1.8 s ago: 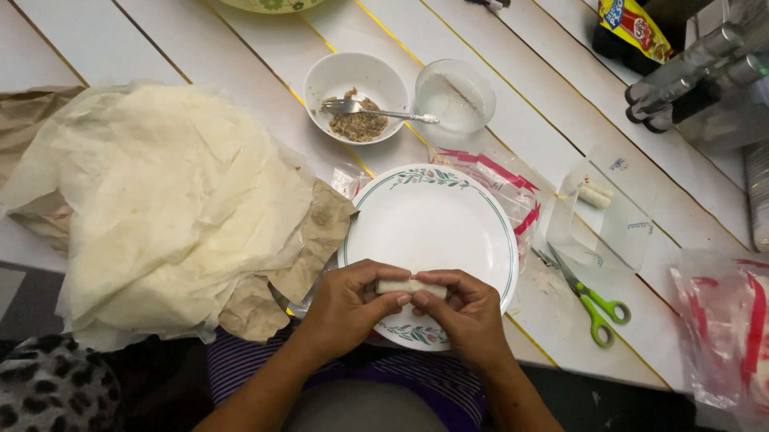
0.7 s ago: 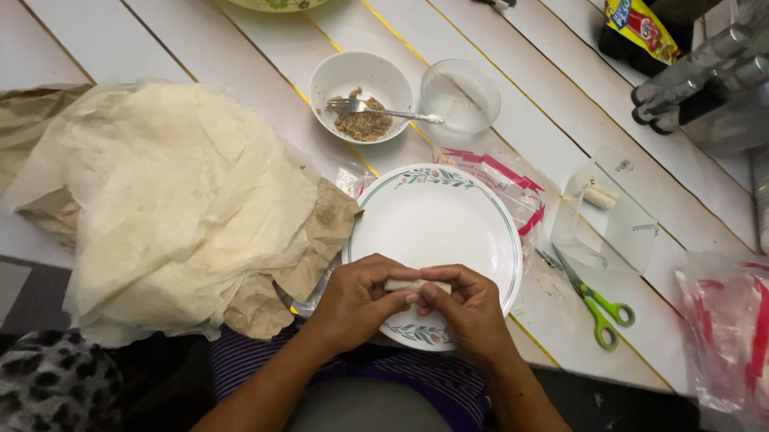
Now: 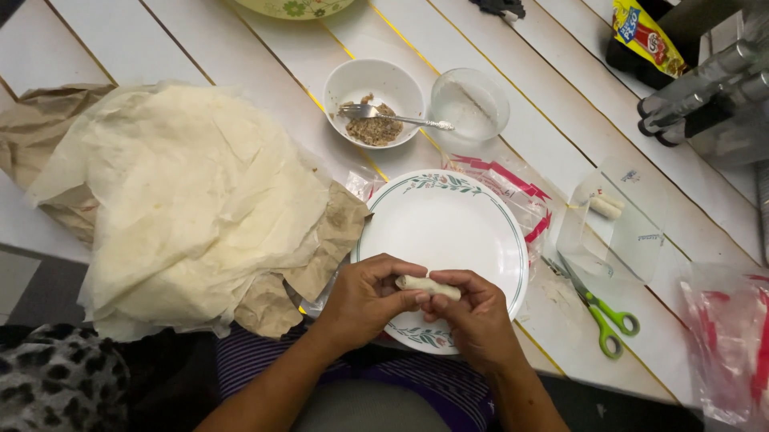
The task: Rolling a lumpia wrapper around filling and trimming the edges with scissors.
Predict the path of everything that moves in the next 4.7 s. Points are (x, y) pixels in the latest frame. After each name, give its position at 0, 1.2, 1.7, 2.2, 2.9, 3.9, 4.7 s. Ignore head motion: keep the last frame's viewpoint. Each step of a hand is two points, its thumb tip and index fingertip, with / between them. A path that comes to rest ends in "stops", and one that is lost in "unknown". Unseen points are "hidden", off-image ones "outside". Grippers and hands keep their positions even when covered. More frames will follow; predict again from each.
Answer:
rolled lumpia: (429, 287) (417, 276) (423, 283) (424, 284) (423, 279) (428, 295) (419, 295)
left hand: (427, 299)/(427, 274) (434, 292)/(433, 271) (428, 291)/(434, 275) (432, 288)/(433, 278) (431, 275)/(425, 264) (437, 312)/(440, 283) (434, 312)/(439, 287)
right hand: (432, 301)/(431, 278) (437, 285)/(432, 265) (430, 289)/(433, 275) (433, 288)/(431, 279) (415, 316)/(440, 260) (445, 308)/(464, 281) (446, 302)/(450, 294)

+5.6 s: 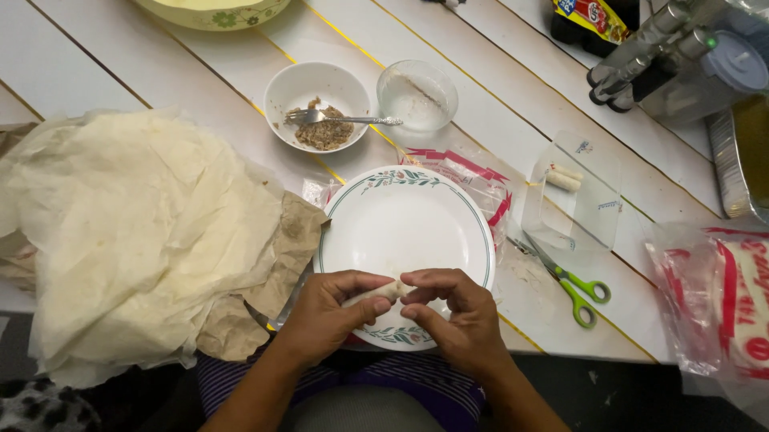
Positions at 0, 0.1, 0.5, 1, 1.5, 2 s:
right hand: (404, 309)/(412, 283) (407, 306)/(412, 287) (404, 303)/(405, 300) (430, 315)/(430, 296) (475, 315)/(476, 305) (407, 312)/(412, 298)

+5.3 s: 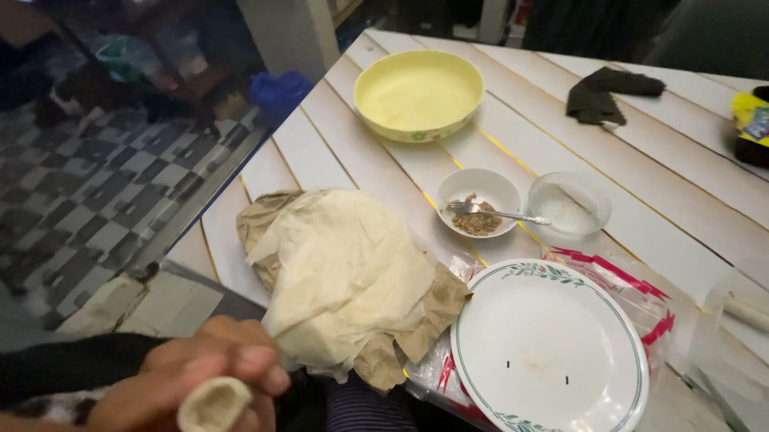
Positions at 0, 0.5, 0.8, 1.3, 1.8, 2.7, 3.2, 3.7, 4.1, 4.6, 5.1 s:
rolled lumpia: (216, 408) (108, 225) (288, 243) (482, 318) (578, 374) (618, 404) stops
green-handled scissors: (726, 409) outside outside outside outside outside outside outside outside outside outside
left hand: (224, 431)/(208, 370) (102, 203)/(98, 203) (290, 224)/(285, 219) (498, 327)/(496, 305) (595, 391)/(603, 371) (637, 423)/(645, 406) (642, 427)/(652, 409) (636, 423)/(647, 408) (634, 425)/(643, 412) (634, 424)/(645, 412) (638, 426)/(640, 420)

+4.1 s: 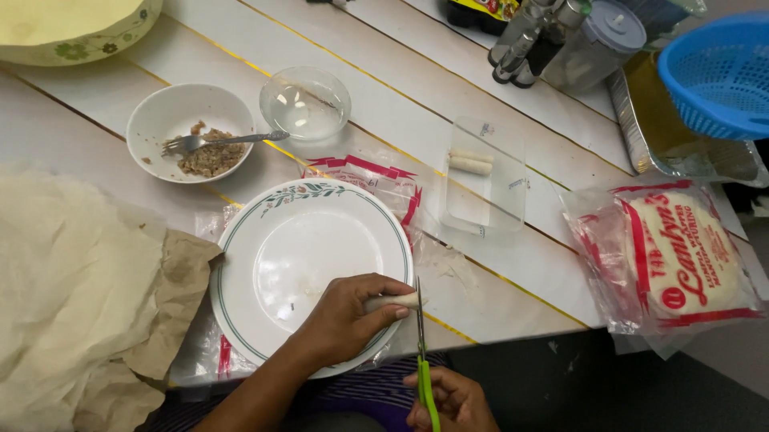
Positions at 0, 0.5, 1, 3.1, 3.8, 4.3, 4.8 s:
rolled lumpia: (392, 302) (393, 303) (394, 302) (312, 304) (368, 300) (376, 305) (378, 309)
green-handled scissors: (423, 364) (429, 368) (423, 364) (357, 360) (399, 364) (407, 366) (408, 371)
left hand: (406, 311)/(412, 294) (406, 310)/(415, 292) (409, 310)/(412, 301) (331, 315)/(328, 299) (385, 311)/(387, 298) (393, 315)/(396, 302) (393, 318)/(399, 311)
right hand: (414, 409)/(407, 381) (440, 410)/(405, 388) (419, 413)/(401, 384) (351, 394)/(338, 375) (390, 409)/(378, 380) (393, 411)/(386, 381) (394, 414)/(387, 386)

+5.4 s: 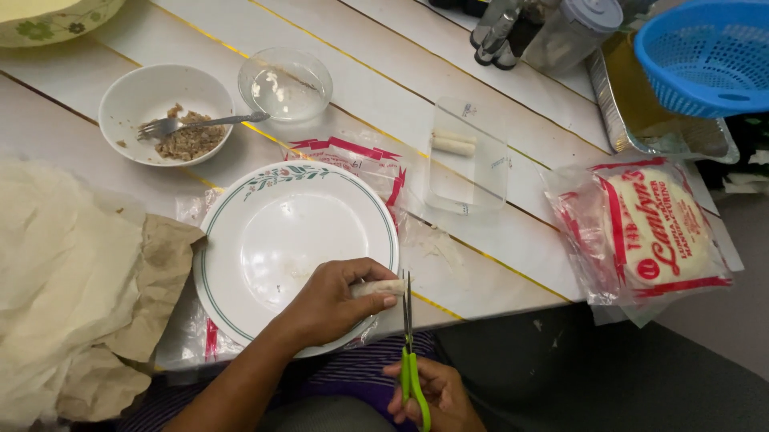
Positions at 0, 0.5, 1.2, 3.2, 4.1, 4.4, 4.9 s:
rolled lumpia: (377, 288) (380, 291) (379, 291) (360, 277) (382, 282) (379, 288) (374, 282)
left hand: (393, 298)/(395, 288) (397, 298)/(399, 289) (397, 298)/(399, 290) (378, 287)/(375, 271) (400, 291)/(400, 276) (399, 296)/(398, 282) (392, 288)/(394, 277)

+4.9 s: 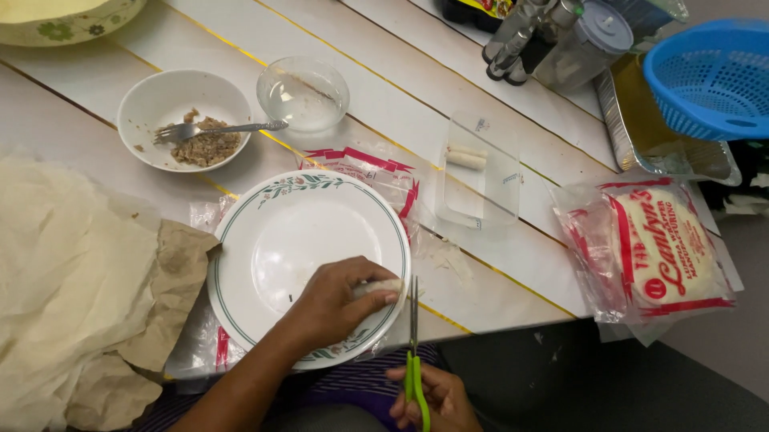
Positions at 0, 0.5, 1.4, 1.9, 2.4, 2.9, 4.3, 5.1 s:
rolled lumpia: (377, 288) (375, 280) (381, 291) (380, 291) (383, 293) (390, 294) (389, 293) (389, 301)
green-handled scissors: (413, 356) (415, 379) (410, 352) (407, 354) (410, 358) (413, 355) (413, 359) (410, 361)
left hand: (395, 295)/(397, 284) (394, 288)/(392, 272) (398, 299)/(401, 289) (397, 298)/(400, 292) (400, 299)/(404, 292) (406, 301)/(408, 292) (404, 304)/(403, 299) (405, 308)/(405, 307)
right hand: (404, 403)/(389, 375) (452, 405)/(389, 405) (405, 401)/(385, 374) (399, 401)/(386, 376) (401, 407)/(387, 378) (405, 405)/(388, 375) (406, 408)/(388, 375) (399, 410)/(387, 380)

